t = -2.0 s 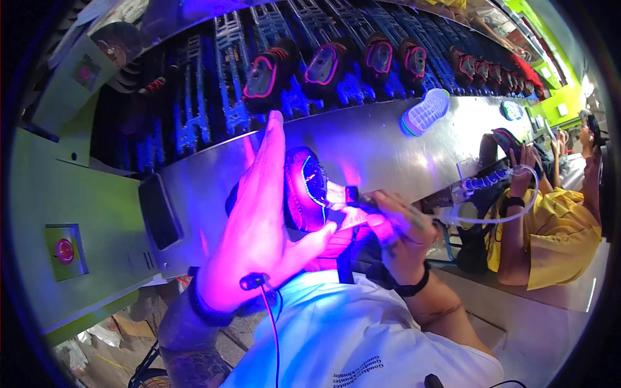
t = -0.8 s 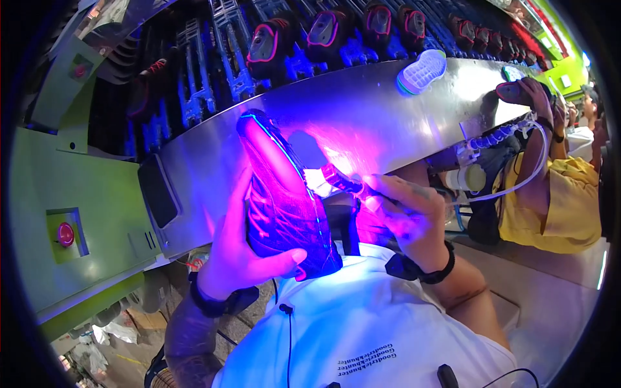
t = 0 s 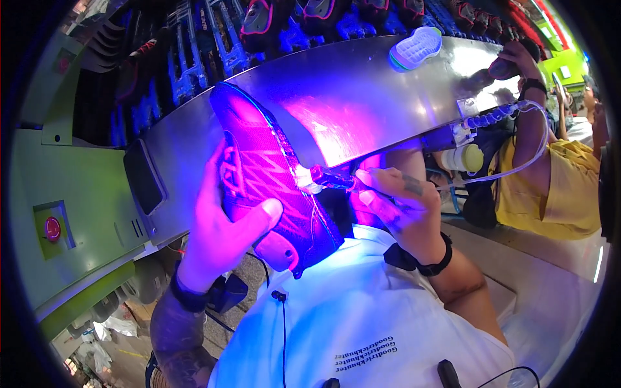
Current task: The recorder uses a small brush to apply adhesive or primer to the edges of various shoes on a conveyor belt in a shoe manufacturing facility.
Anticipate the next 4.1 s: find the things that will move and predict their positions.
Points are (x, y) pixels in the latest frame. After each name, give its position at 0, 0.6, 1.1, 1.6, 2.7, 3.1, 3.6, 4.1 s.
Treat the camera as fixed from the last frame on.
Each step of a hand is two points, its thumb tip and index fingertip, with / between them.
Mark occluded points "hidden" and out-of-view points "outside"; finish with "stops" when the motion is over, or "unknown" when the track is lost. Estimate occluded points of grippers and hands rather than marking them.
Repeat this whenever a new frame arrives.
small adhesive brush with feed tube: (337, 180) (352, 175) (365, 143) (383, 140) (342, 77) (348, 81) (352, 83) (346, 82)
black shoe upper with red trim: (272, 182) (258, 172) (284, 172) (289, 186) (210, 4) (166, 35) (179, 38) (193, 45)
left hand: (269, 206)/(228, 144) (227, 155)/(218, 133) (218, 143)/(264, 133) (247, 195)/(315, 192) (214, 32)/(188, 9) (195, 27)/(178, 22) (177, 43)/(165, 39) (142, 88)/(126, 61)
right hand: (361, 198)/(360, 173) (382, 196)/(375, 168) (408, 157)/(405, 125) (428, 144)/(427, 111) (356, 91)/(348, 82) (359, 91)/(352, 84) (363, 90)/(356, 86) (358, 90)/(351, 86)

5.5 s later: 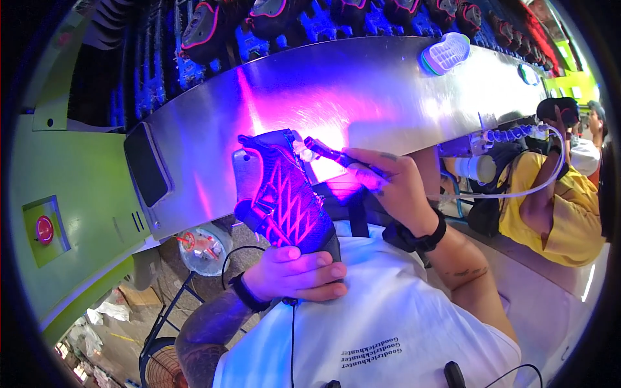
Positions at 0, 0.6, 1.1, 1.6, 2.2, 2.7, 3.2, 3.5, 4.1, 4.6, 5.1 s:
small adhesive brush with feed tube: (334, 155) (329, 164) (351, 204) (388, 215) (381, 176) (388, 192) (409, 200) (404, 158) (311, 143) (316, 133) (327, 168)
black shoe upper with red trim: (283, 199) (283, 206) (286, 202) (308, 200) (326, 205) (328, 213) (327, 203) (306, 160) (220, 127) (282, 224) (253, 214)
left hand: (323, 274)/(345, 286) (327, 270)/(339, 292) (324, 276)/(313, 240) (347, 236)/(310, 189) (366, 215)/(297, 157) (370, 216)/(324, 185) (367, 199)/(287, 134) (343, 184)/(272, 80) (249, 172)/(200, 81) (301, 291)/(257, 181) (283, 277)/(222, 161)
right hand: (353, 171)/(346, 153) (348, 181)/(345, 164) (377, 221)/(370, 197) (408, 239)/(405, 213) (408, 207)/(405, 176) (414, 217)/(410, 187) (427, 224)/(433, 194) (434, 188)/(441, 158) (336, 168)/(332, 139) (367, 170)/(359, 135) (363, 202)/(355, 165)

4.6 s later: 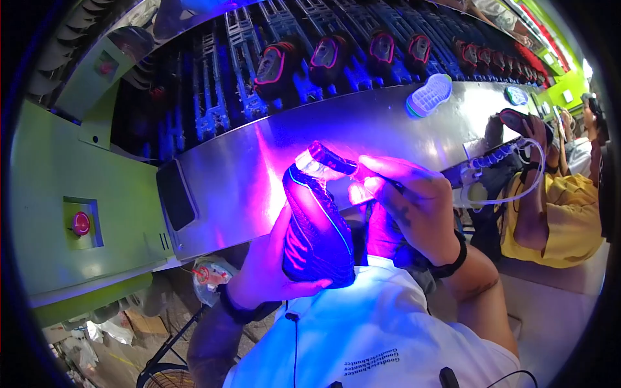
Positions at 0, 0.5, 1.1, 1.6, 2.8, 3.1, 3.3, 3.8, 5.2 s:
small adhesive brush with feed tube: (340, 165) (347, 189) (358, 209) (347, 231) (369, 202) (375, 203) (373, 207) (322, 190) (348, 144)
black shoe upper with red trim: (316, 228) (299, 217) (307, 235) (283, 225) (297, 223) (299, 225) (298, 230) (272, 182) (240, 71)
black shoe upper with red trim: (150, 105) (150, 105) (150, 105) (150, 105) (150, 105) (150, 105) (150, 105) (150, 105) (199, 88)
left hand: (325, 291)/(295, 202) (312, 276)/(271, 184) (308, 273)/(275, 197) (279, 238)/(247, 183) (239, 216)/(297, 221) (264, 234)/(312, 232) (269, 243)/(314, 241) (258, 207)/(239, 148) (198, 107)/(184, 81)
right hand: (373, 188)/(367, 165) (372, 212)/(365, 185) (372, 231)/(371, 210) (366, 248)/(363, 225) (411, 208)/(400, 186) (405, 206)/(399, 186) (393, 213)/(391, 195) (338, 207)/(331, 181) (356, 151)/(349, 142)

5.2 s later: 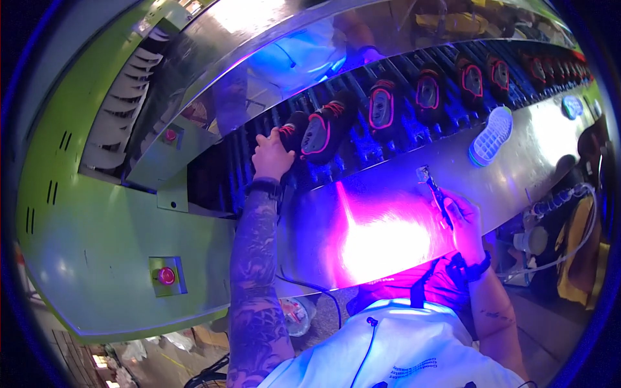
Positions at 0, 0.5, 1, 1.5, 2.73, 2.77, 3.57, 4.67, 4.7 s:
small adhesive brush with feed tube: (437, 195) (476, 188) (487, 172) stops
black shoe upper with red trim: (289, 136) (292, 153) stops
left hand: (290, 154)/(272, 129) (327, 249)/(316, 222) (319, 264)/(310, 242) (319, 267)/(307, 245) (318, 269)/(309, 246) (318, 270)/(308, 247) (319, 259)/(304, 242) (313, 247)/(299, 233) (312, 247)/(299, 233)
right hand: (444, 202)/(438, 192) (465, 189)/(467, 174) (470, 211)/(463, 196) (350, 275)/(340, 270) (336, 205)/(330, 201) (335, 205)/(329, 201) (342, 176)/(338, 181) (354, 186)/(353, 188) (354, 186)/(353, 188)

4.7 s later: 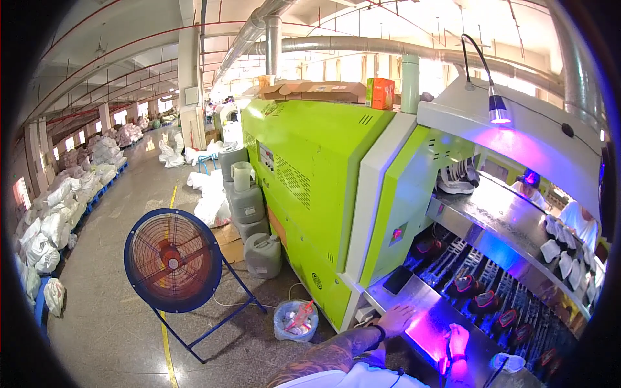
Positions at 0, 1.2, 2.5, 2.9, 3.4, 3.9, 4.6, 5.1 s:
left hand: (409, 321)/(413, 311) (405, 321)/(409, 311) (402, 324)/(407, 317) (402, 324)/(406, 318) (402, 323)/(406, 316) (472, 359)/(471, 358) (472, 378)/(471, 372) (453, 371)/(456, 367)
right hand: (452, 326)/(448, 327) (454, 327)/(450, 326) (453, 329)/(451, 329) (454, 327)/(451, 329) (454, 324)/(451, 325) (506, 322)/(499, 318) (525, 328)/(515, 319) (490, 314)/(476, 312)

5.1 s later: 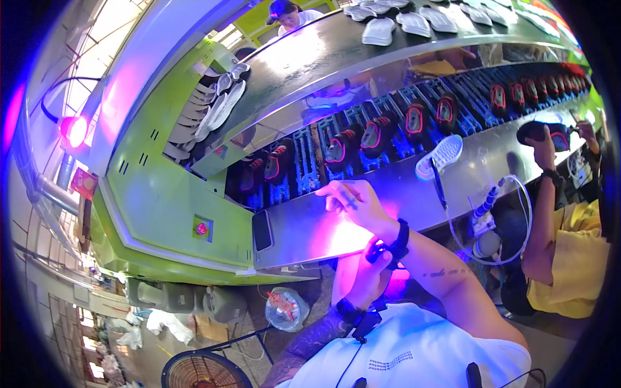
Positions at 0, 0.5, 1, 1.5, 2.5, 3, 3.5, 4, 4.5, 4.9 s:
left hand: (382, 252)/(385, 236) (367, 247)/(373, 239) (271, 239)/(254, 233) (278, 236)/(258, 231) (275, 237)/(255, 232) (275, 237)/(255, 235) (273, 239)/(253, 239) (275, 240)/(255, 238) (271, 244)/(253, 242) (267, 244)/(248, 243)
right hand: (332, 186)/(318, 198) (330, 200)/(328, 204) (406, 199)/(403, 188) (400, 206)/(399, 191) (402, 204)/(400, 190) (401, 203)/(401, 190) (398, 204)/(398, 192) (398, 208)/(395, 199) (391, 205)/(387, 200) (390, 211)/(388, 203)

